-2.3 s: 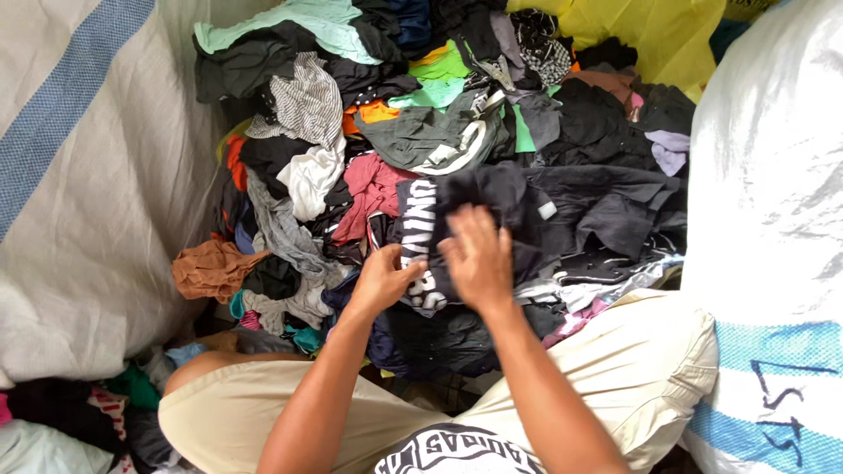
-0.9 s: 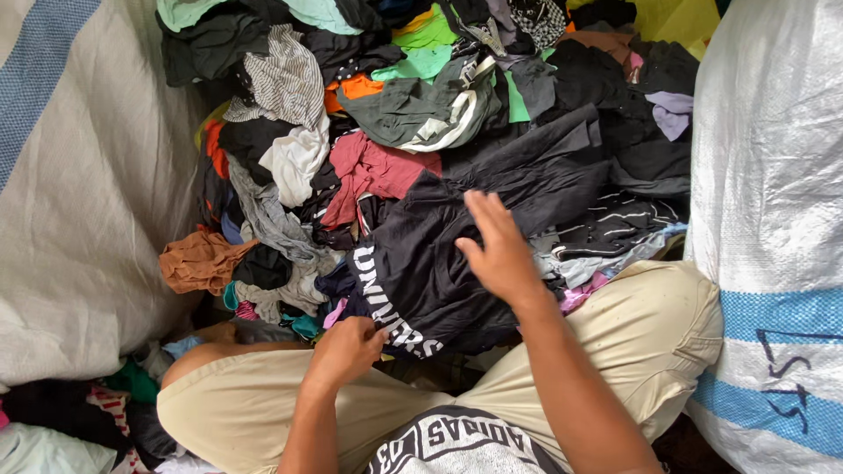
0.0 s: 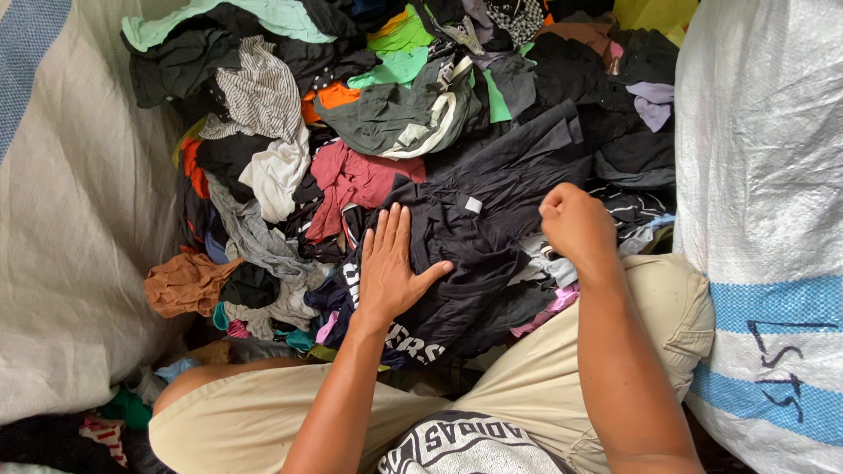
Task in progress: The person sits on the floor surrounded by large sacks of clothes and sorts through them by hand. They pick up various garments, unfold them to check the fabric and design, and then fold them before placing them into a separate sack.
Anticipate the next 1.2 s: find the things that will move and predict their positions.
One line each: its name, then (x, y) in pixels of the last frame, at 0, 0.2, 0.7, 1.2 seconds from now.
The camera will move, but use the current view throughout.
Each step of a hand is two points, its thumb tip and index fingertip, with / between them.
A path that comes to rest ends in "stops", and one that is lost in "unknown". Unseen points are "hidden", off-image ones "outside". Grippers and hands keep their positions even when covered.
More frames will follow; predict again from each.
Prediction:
left hand: (452, 264)/(407, 209) (408, 275)/(379, 239) (360, 297)/(367, 304) (363, 317)/(379, 299)
right hand: (542, 209)/(544, 212) (546, 195)/(551, 192) (411, 374)/(369, 300) (473, 276)/(486, 226)

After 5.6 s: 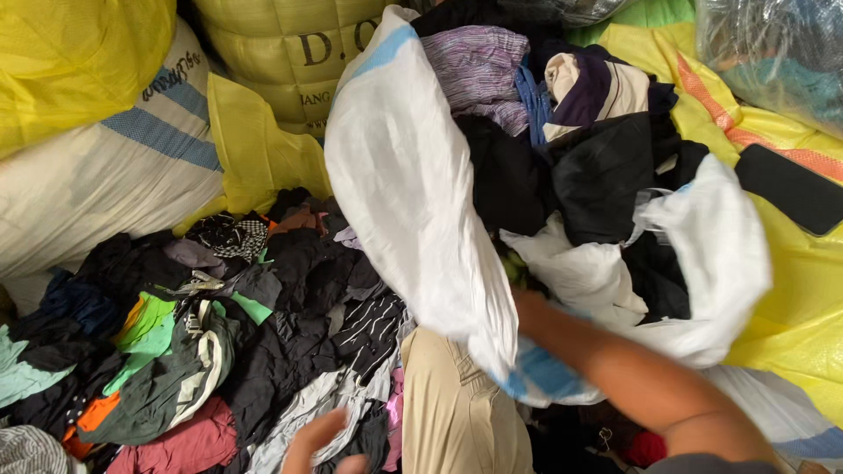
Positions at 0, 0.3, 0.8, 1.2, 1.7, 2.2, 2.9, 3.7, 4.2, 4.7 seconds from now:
plain black crinkled garment: (287, 309) (287, 309) (287, 309) (287, 309) (287, 309) (287, 309) (287, 309) (287, 309) (277, 321) (264, 358)
white woven sack with blue stripes marked LSTS: (435, 230) (460, 236) (499, 258) (489, 290) (411, 316) (401, 310) (455, 236) (402, 256) stops
left hand: outside/(341, 416) (448, 326)/(507, 283) (439, 303)/(480, 290) (461, 374)/(488, 363) (392, 419)/(396, 403) (503, 447)/(456, 363) (457, 449)/(461, 411) outside outside outside/(227, 441)
right hand: (567, 322)/(571, 317) (580, 349)/(581, 343) (540, 345)/(538, 343) (508, 336)/(503, 336) (476, 267)/(465, 197) (506, 124)/(481, 111) (468, 267)/(448, 244) (325, 281)/(324, 255) (306, 242)/(304, 248) outside

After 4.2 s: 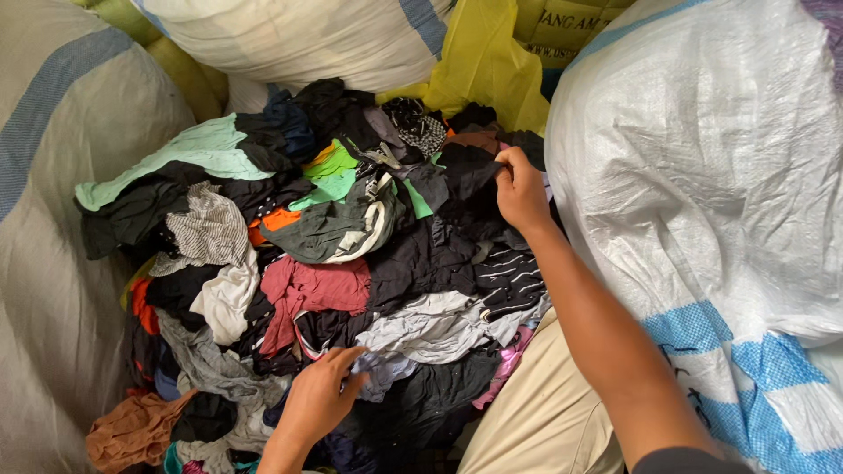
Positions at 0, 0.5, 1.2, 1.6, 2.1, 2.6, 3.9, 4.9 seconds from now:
plain black crinkled garment: (441, 224) (430, 251) (330, 286) (313, 317) (350, 306) (337, 262) (354, 266) (327, 266)
left hand: (364, 375)/(365, 349) (385, 363)/(370, 300) (94, 391)/(154, 363) (17, 367)/(82, 348) (285, 328)/(248, 335) (60, 367)/(81, 382) (270, 382)/(259, 382) (164, 364)/(154, 318)
right hand: (501, 165)/(497, 170) (395, 376)/(374, 381) (449, 224)/(438, 204) (467, 195)/(465, 212) (446, 300)/(463, 279) (542, 157)/(547, 158) (453, 273)/(467, 269) (486, 248)/(467, 247)

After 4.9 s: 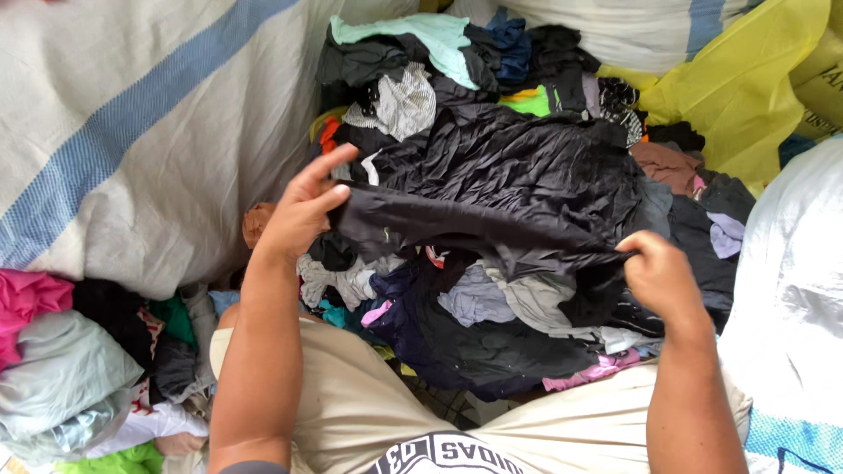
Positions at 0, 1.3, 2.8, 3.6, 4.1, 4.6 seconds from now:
plain black crinkled garment: (494, 191) (517, 200) (494, 288) (490, 213) (470, 199) (471, 190)
left hand: (348, 190)/(355, 150) (397, 228)/(417, 204) (456, 217)/(428, 221) (388, 60)/(374, 49) (537, 332)/(549, 287) (518, 266)/(537, 245)
right hand: (641, 262)/(619, 250) (471, 263)/(466, 273) (581, 210)/(604, 211) (691, 98)/(703, 90) (571, 280)/(591, 295) (629, 263)/(596, 242)

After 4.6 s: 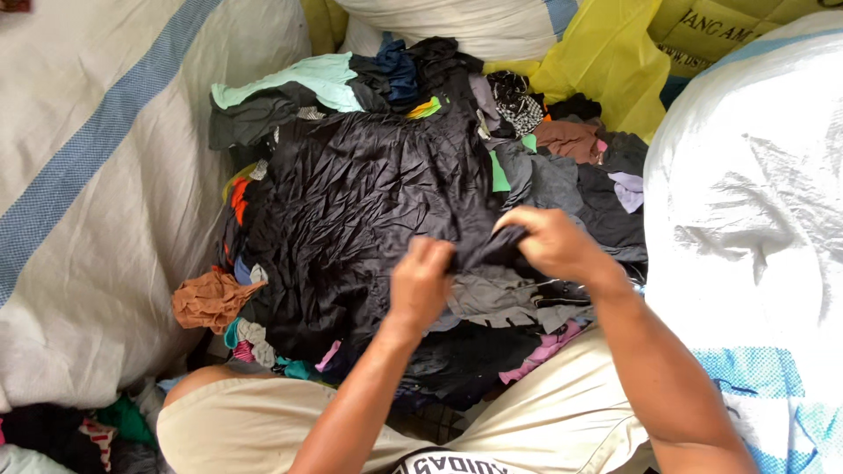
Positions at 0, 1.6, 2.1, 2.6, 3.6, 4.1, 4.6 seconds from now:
plain black crinkled garment: (375, 217) (593, 180) (422, 45) (389, 231) (393, 239) (399, 237) (402, 236)
left hand: (444, 273)/(451, 250) (467, 256)/(475, 243) (98, 68)/(129, 14) (258, 329)/(278, 328) (285, 309)/(284, 292) (285, 211)/(268, 181) (285, 213)/(273, 201)

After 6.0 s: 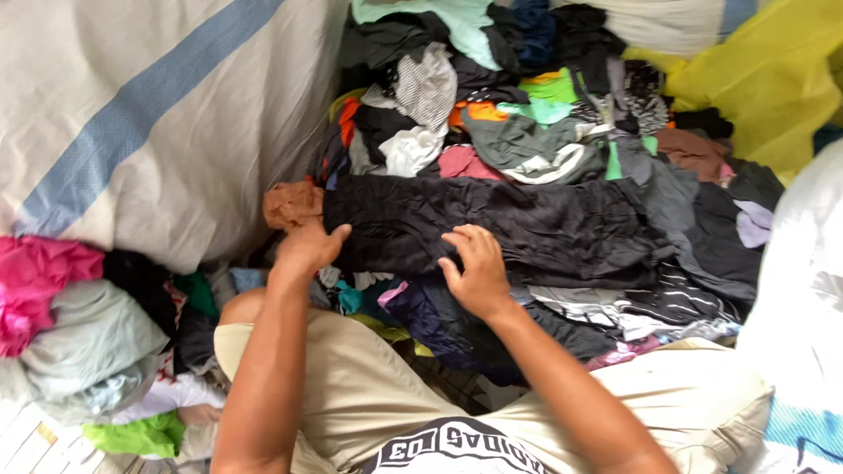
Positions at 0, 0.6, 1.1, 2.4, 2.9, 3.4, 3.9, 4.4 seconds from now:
plain black crinkled garment: (487, 230) (491, 230) (552, 224) (508, 234) (507, 238) (536, 234) (518, 239) (504, 245)
left hand: (346, 219)/(318, 225) (349, 224)/(332, 237) (491, 248)/(493, 235) (414, 219)/(412, 224) (414, 225)/(414, 228) (508, 255)/(487, 199) (513, 267)/(476, 198) (437, 257)/(409, 237)
right hand: (442, 262)/(445, 237) (429, 277)/(432, 261) (579, 246)/(580, 249) (538, 232)/(539, 236) (567, 243)/(566, 247) (510, 207)/(514, 221) (544, 176)/(546, 186) (558, 234)/(562, 224)

